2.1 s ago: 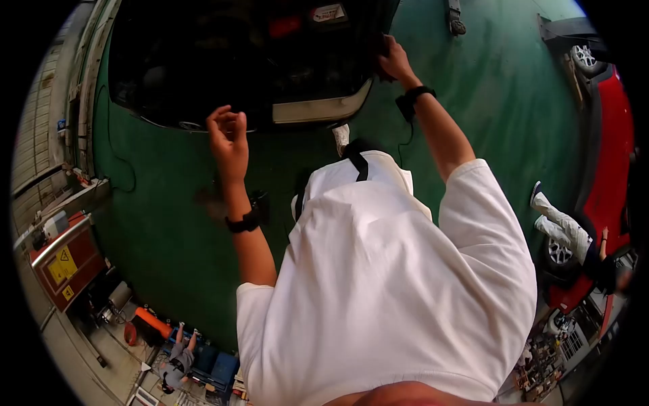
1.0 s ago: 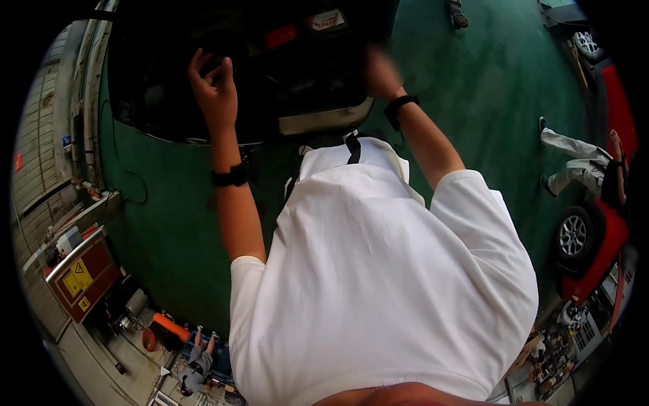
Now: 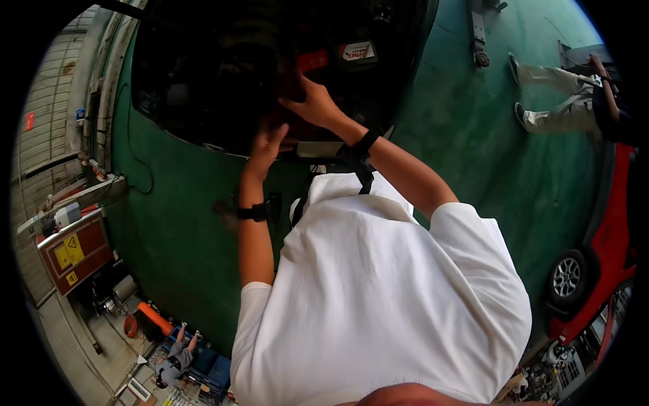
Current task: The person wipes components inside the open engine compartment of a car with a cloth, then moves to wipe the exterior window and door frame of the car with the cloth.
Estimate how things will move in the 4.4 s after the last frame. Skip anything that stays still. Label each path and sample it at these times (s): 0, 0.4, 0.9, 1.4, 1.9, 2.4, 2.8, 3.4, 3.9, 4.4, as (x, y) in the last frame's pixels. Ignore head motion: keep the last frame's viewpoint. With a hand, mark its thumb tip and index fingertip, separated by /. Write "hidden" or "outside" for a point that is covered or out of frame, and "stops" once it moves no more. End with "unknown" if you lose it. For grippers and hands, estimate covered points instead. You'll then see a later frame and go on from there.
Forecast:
dark red cloth: (289, 89) (322, 124) (215, 47) (108, 32) (164, 16) (149, 28) (203, 31) (251, 59) (269, 71) (255, 65)
left hand: (287, 126)/(279, 115) (317, 141)/(314, 135) (202, 85)/(191, 71) (130, 29)/(117, 19) (180, 53)/(175, 35) (190, 58)/(187, 43) (221, 82)/(213, 73) (244, 82)/(243, 73) (261, 96)/(259, 86) (253, 81)/(249, 71)
right hand: (281, 101)/(286, 78) (316, 121)/(319, 107) (207, 65)/(219, 17) (110, 15)/outside (156, 38)/(162, 1) (129, 20)/outside (189, 50)/(198, 13) (237, 76)/(248, 54) (255, 85)/(260, 66) (262, 79)/(251, 56)

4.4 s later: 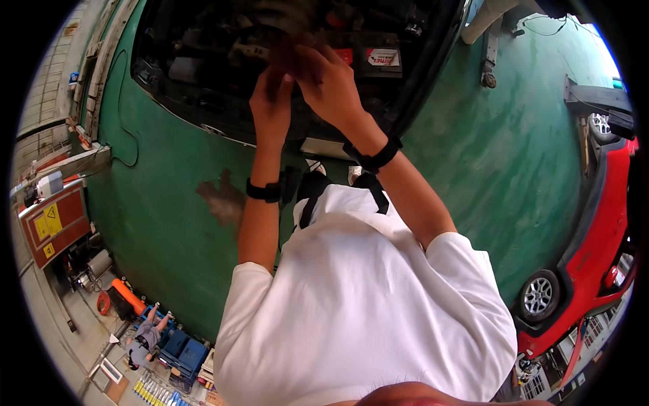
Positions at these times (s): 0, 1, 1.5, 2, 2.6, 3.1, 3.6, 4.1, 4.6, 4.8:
dark red cloth: (296, 58) (386, 138) (430, 44) (427, 64) (426, 57) (430, 60) (436, 52) (444, 39) outside outside
left hand: (287, 74)/(282, 62) (373, 167)/(381, 149) (413, 130)/(402, 114) (409, 128)/(404, 124) (505, 184)/(506, 140) (556, 217)/(535, 220) (515, 182)/(511, 183) (407, 123)/(403, 112) (405, 110)/(401, 106) (406, 110)/(401, 106)
right hand: (300, 75)/(295, 48) (386, 150)/(386, 135) (430, 55)/(426, 41) (408, 85)/(405, 77) (410, 73)/(407, 67) (410, 73)/(409, 69) (414, 71)/(412, 63) (419, 55)/(417, 47) (430, 11)/(435, 7) (435, 12)/(439, 12)

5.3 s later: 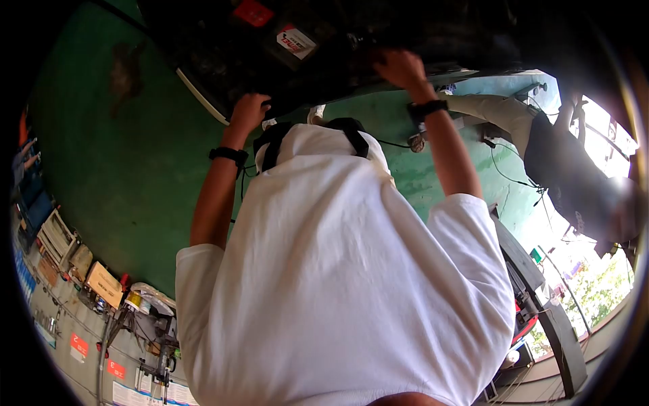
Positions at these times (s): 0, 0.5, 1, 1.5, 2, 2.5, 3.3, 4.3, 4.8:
dark red cloth: (377, 61) (392, 67) (464, 55) (412, 55) (488, 60) (469, 60) (385, 60) (352, 54) (405, 60)
right hand: (375, 65)/(380, 56) (350, 67)/(360, 62) (441, 43)/(448, 45) (404, 47)/(412, 47) (466, 45)/(472, 38) (438, 49)/(443, 45) (350, 68)/(354, 62) (318, 78)/(323, 71) (407, 47)/(410, 40)

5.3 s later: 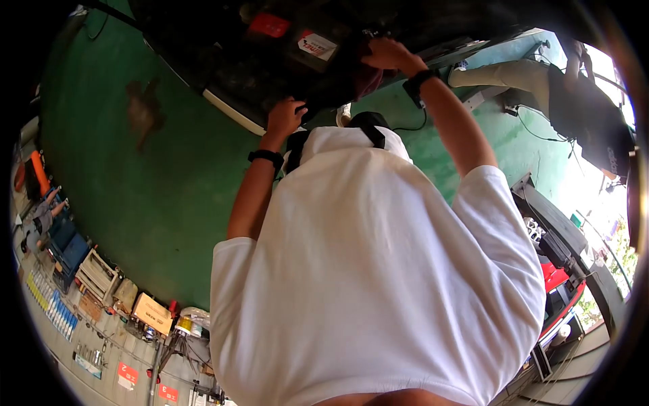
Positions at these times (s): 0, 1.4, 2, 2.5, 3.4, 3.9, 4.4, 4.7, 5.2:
dark red cloth: (369, 73) (353, 80) (323, 84) (316, 82) (288, 112) (301, 107) (267, 109) (272, 111) (273, 108)
left hand: (306, 109)/(303, 103) (305, 109)/(302, 103) (298, 115)/(293, 105) (286, 124)/(280, 118) (271, 141)/(281, 134) (266, 146)/(268, 139) (252, 142)/(247, 127) (260, 144)/(260, 128) (257, 147)/(256, 140)
right hand: (363, 60)/(371, 52) (341, 71)/(352, 64) (329, 92)/(322, 81) (319, 92)/(322, 87) (297, 115)/(287, 108) (308, 118)/(293, 108) (263, 134)/(252, 130) (267, 135)/(262, 128) (277, 136)/(269, 122)

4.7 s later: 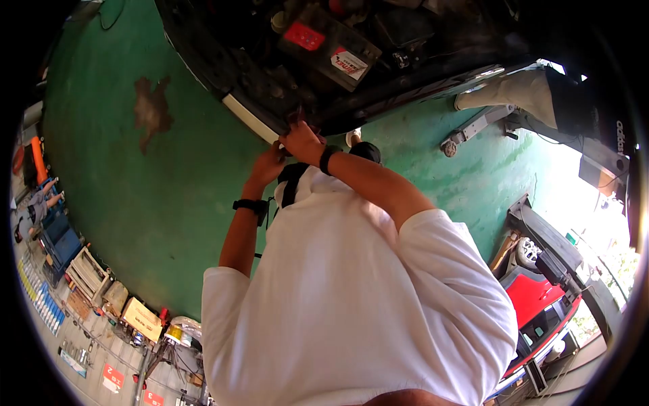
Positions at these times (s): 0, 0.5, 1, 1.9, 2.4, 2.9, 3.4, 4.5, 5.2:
dark red cloth: (298, 124) (301, 121) (351, 105) (325, 125) (319, 117) (336, 121) (361, 94) (292, 117) (444, 79)
left hand: (284, 156)/(284, 140) (278, 159)/(277, 152) (292, 145)/(292, 134) (296, 146)/(296, 135) (304, 147)/(299, 134) (335, 136)/(321, 123) (327, 131)/(323, 127) (295, 131)/(288, 108) (314, 116)/(320, 89)
right hand: (291, 147)/(286, 140) (303, 149)/(295, 134) (350, 121)/(341, 108) (327, 121)/(311, 112) (327, 125)/(314, 114) (340, 119)/(328, 104) (343, 115)/(351, 100) (302, 126)/(304, 112) (426, 86)/(433, 74)

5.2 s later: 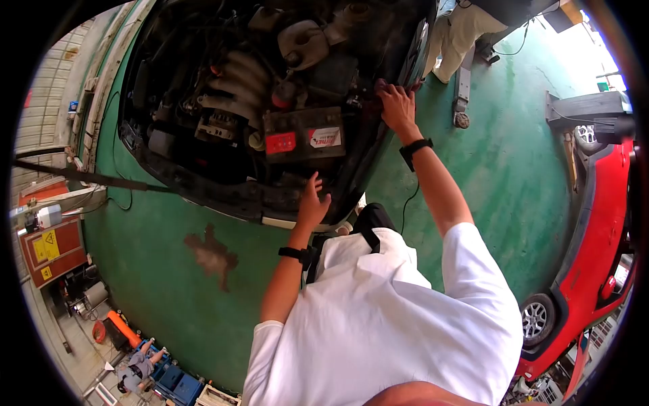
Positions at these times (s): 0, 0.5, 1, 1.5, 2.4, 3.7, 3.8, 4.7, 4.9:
dark red cloth: (389, 89) (394, 72) (411, 23) (401, 43) (395, 65) (391, 101) (393, 108) (374, 145) (339, 200)
left hand: (328, 196)/(317, 174) (346, 199)/(339, 183) (346, 200)/(342, 190) (345, 198)/(342, 188) (345, 198)/(342, 189) (342, 202)/(340, 192) (339, 209)/(339, 196) (322, 219)/(330, 206) (330, 221)/(329, 196)
right hand: (384, 107)/(379, 94) (393, 85)/(391, 66) (397, 35)/(390, 27) (406, 45)/(398, 40) (401, 70)/(390, 63) (369, 116)/(368, 108) (369, 114)/(368, 108) (347, 162)/(349, 152) (339, 181)/(342, 172)

